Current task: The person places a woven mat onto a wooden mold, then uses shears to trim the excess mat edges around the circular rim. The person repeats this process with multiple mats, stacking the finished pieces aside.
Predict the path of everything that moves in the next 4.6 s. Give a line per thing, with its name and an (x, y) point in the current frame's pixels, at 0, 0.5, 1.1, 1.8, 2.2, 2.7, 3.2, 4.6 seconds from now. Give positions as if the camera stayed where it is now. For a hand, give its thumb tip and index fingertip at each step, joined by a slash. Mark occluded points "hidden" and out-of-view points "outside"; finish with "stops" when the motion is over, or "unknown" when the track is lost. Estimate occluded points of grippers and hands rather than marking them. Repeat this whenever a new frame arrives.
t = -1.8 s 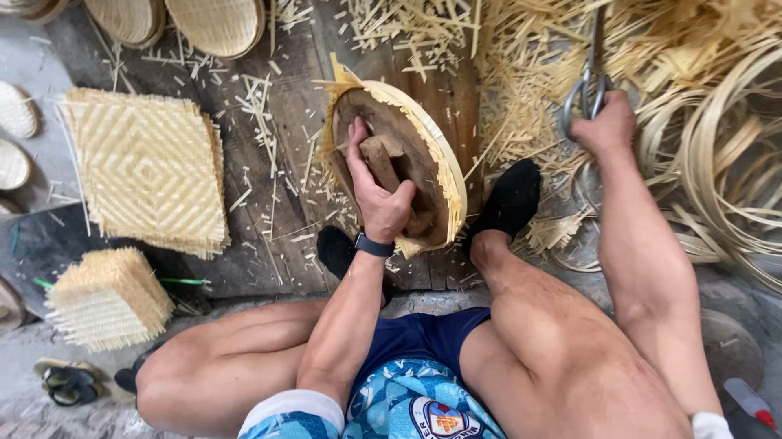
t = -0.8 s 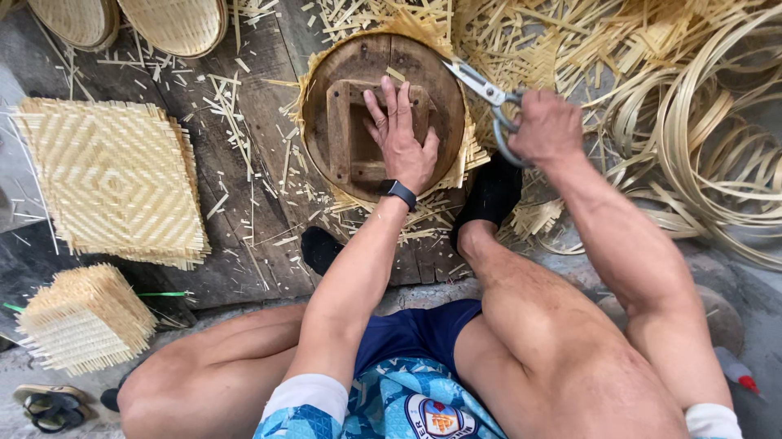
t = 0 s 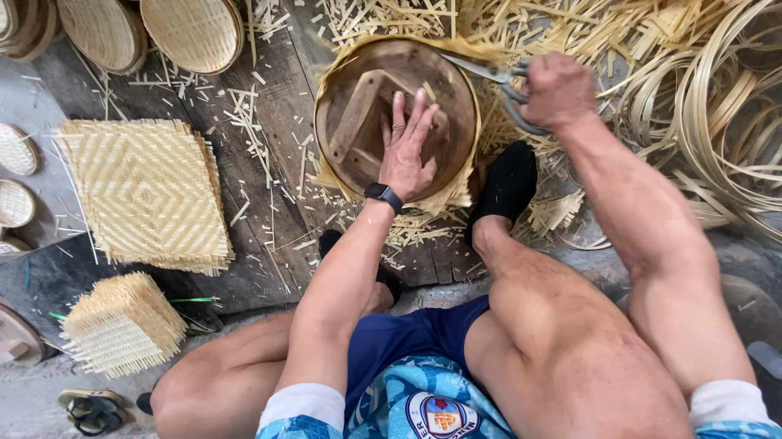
large metal shears: (502, 77) (502, 74) (478, 65) (490, 68) (483, 59) stops
left hand: (431, 158)/(435, 100) (422, 178)/(450, 130) (450, 152)/(412, 107) (429, 182)/(419, 121) (427, 166)/(410, 111) (458, 138)/(406, 78) (449, 160)/(425, 87) (449, 158)/(418, 109)
right hand: (512, 81)/(538, 78) (520, 85)/(549, 88) (500, 83)/(522, 57) (519, 79)/(533, 68) (514, 71)/(532, 71) (512, 77)/(528, 64) (509, 74)/(531, 63) (513, 64)/(529, 64)

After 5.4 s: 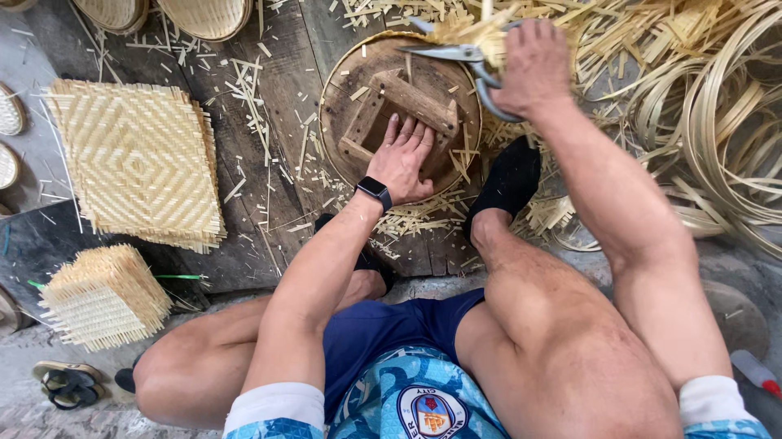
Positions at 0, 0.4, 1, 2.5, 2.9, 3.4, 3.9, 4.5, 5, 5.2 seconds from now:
round wooden mold: (400, 118) (400, 121) (400, 127) (404, 130) (407, 123) (425, 97) (421, 97) (461, 126) (511, 154) (504, 143)
large metal shears: (474, 54) (496, 63) (495, 62) (619, 14) stops
round woven bamboo tray: (400, 118) (400, 121) (400, 127) (405, 127) (407, 123) (424, 98) (422, 96) (458, 73) outside outside
left hand: (428, 183)/(428, 126) (406, 197)/(427, 140) (388, 195)/(423, 156) (410, 32)/(399, 46) (338, 86)/(334, 86) (407, 185)/(398, 179) (400, 170)/(388, 165) (393, 166)/(378, 116) unknown
right hand: (499, 74)/(524, 49) (511, 79)/(540, 55) (508, 81)/(536, 63) (478, 124)/(488, 122) (483, 135)/(489, 129) (497, 130)/(499, 127) (494, 122)/(503, 116) (492, 116)/(484, 79) (566, 171)/(557, 136) (564, 148)/(545, 104)

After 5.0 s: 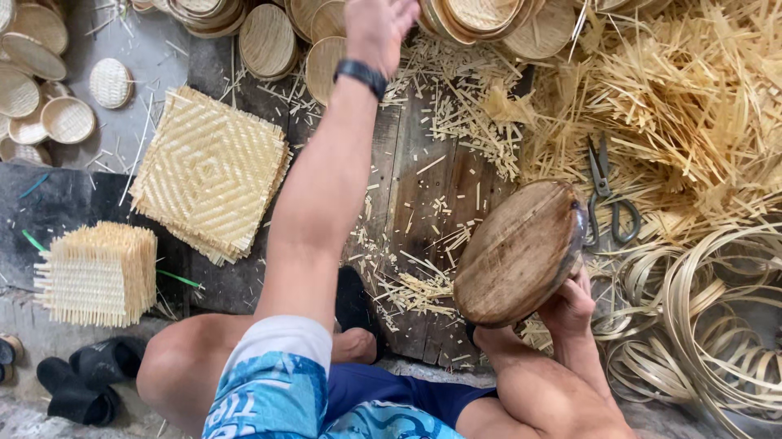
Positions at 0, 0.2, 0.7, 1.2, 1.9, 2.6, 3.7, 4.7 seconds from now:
round wooden mold: (519, 252) (518, 241) (482, 206) (480, 203) hidden hidden hidden hidden
square woven bamboo mat: (208, 168) (208, 168) (203, 168) (206, 176) (452, 196) (459, 190) (461, 196) (452, 207)
bamboo rim hoop: hidden hidden hidden hidden hidden hidden (752, 364) outside
right hand: (557, 279)/(555, 250) (561, 259)/(551, 224) (540, 247)/(528, 249) (508, 267)/(498, 272) (526, 228)/(526, 220) (454, 241)/(461, 207) (705, 325)/(729, 324) outside

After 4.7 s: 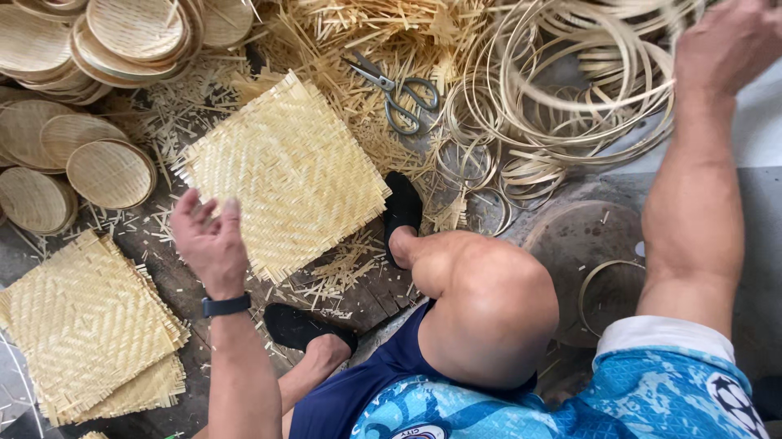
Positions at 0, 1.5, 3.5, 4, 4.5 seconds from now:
square woven bamboo mat: (283, 174) (283, 174) (283, 174) (282, 186) (270, 188)
bamboo rim hoop: (599, 30) (246, 185) (282, 190) (282, 185) (274, 187)
left hand: (232, 199)/(194, 189) (153, 255)/(177, 251) (232, 235)/(223, 233) unknown
right hand: (733, 10)/(734, 6) (304, 94)/(308, 127) (322, 144)/(322, 141) (301, 234)/(272, 215) (256, 186)/(242, 174)

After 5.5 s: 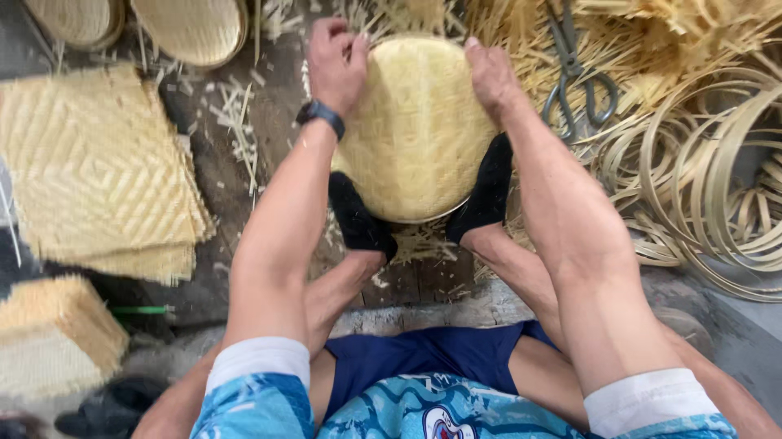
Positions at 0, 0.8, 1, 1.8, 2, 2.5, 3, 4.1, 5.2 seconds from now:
round wooden mold: hidden hidden hidden (423, 148) (433, 150) (435, 159) (418, 164) (414, 144) (408, 147)
large metal shears: (572, 67) (572, 67) (572, 67) (572, 67) (572, 67) (572, 67) (553, 85) (505, 108) (502, 105)
square woven bamboo mat: (415, 126) (412, 140) (412, 140) (422, 135) (433, 141) (436, 154) (421, 160) (416, 144) (407, 146)
bamboo rim hoop: (415, 129) (412, 148) (412, 148) (423, 147) (432, 150) (434, 159) (417, 163) (413, 144) (407, 146)
left hand: (365, 31)/(357, 58) (300, 116)/(300, 113) (298, 130)/(304, 140) (321, 123)/(349, 117) (374, 142)/(338, 130) (410, 174)/(386, 132) (466, 155)/(410, 116) (452, 178)/(450, 121) (469, 168)/(423, 129)
right hand: (474, 37)/(476, 58) (634, 157)/(657, 149) (557, 174)/(566, 164) (526, 126)/(508, 119) (502, 142)/(525, 112) (453, 162)/(462, 117) (546, 142)/(568, 119) (526, 126)/(537, 121) (511, 119)/(537, 107)

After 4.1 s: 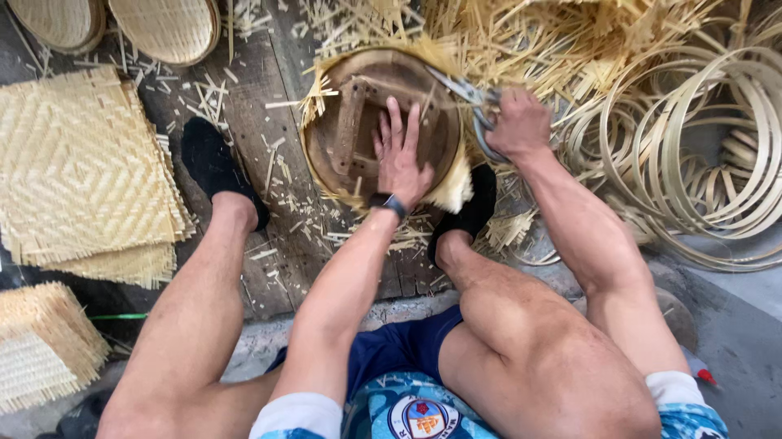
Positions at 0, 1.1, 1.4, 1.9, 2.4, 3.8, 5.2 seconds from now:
large metal shears: (474, 96) (469, 91) (483, 93) (476, 93) (465, 84) (455, 83) (452, 85)
left hand: (424, 164)/(415, 104) (440, 153)/(392, 117) (429, 175)/(400, 125) (414, 198)/(407, 137) (390, 211)/(409, 155) (400, 196)/(415, 136) (407, 199)/(405, 137)
right hand: (494, 111)/(506, 106) (478, 103)/(502, 90) (501, 96)/(509, 93) (490, 96)/(507, 95) (480, 110)/(510, 94) (482, 94)/(490, 80) (471, 100)/(494, 85)

